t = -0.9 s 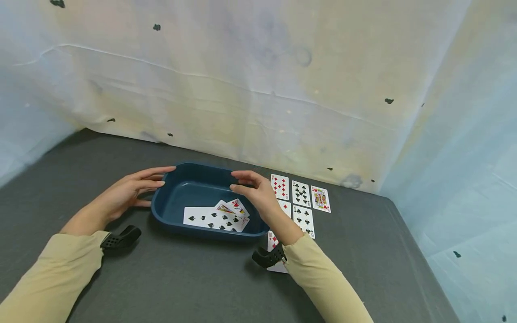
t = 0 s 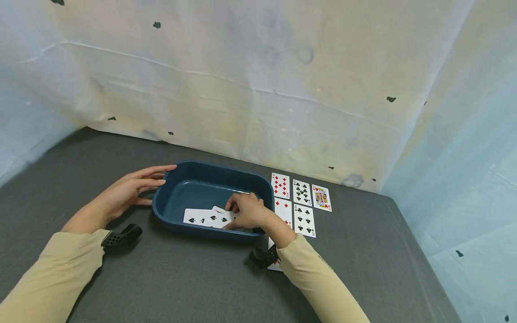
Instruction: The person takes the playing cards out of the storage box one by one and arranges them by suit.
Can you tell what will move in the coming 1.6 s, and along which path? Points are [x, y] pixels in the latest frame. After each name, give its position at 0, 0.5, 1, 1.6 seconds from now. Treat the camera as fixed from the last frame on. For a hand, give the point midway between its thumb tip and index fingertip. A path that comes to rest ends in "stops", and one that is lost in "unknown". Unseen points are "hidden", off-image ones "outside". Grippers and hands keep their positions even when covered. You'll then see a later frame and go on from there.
eight of spades playing card: [221, 220] [223, 224] [226, 224] [208, 216]
right hand: [220, 220] [220, 225] [223, 220] [227, 195]

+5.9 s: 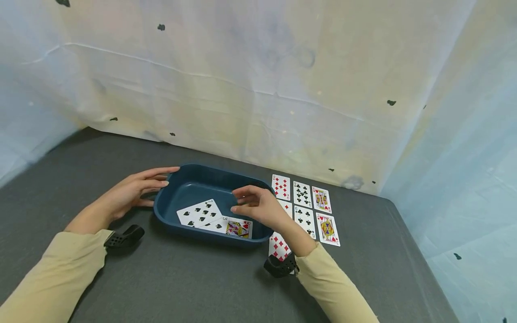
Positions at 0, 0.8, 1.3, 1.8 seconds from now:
queen of hearts playing card: [238, 228] [234, 226] [233, 219] [236, 198]
right hand: [228, 204] [226, 225] [226, 204] [239, 193]

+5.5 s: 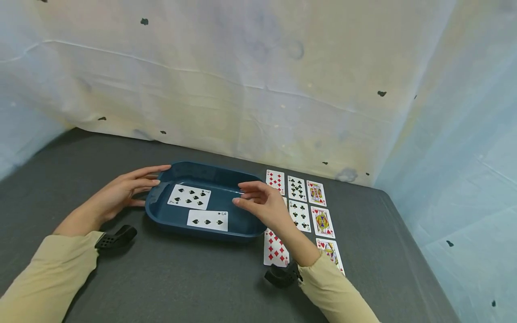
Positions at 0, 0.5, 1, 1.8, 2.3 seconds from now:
three of spades playing card: [208, 220] [208, 220] [207, 220] [207, 205] [236, 174]
right hand: [234, 195] [208, 204] [209, 221] [210, 200] [238, 175]

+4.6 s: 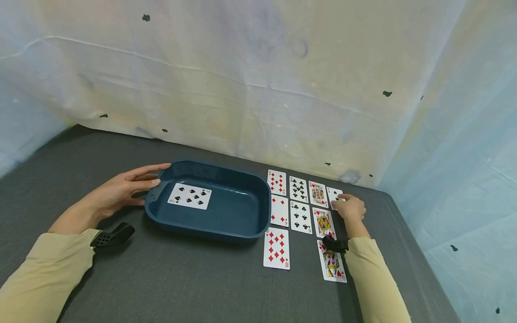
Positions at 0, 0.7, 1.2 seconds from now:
right hand: [335, 201] [311, 180] [278, 174]

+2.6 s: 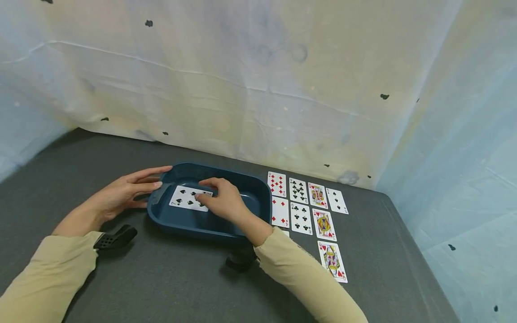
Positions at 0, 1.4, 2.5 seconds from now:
eight of spades playing card: [191, 198] [200, 189] [271, 187]
right hand: [193, 190] [198, 183] [269, 183]

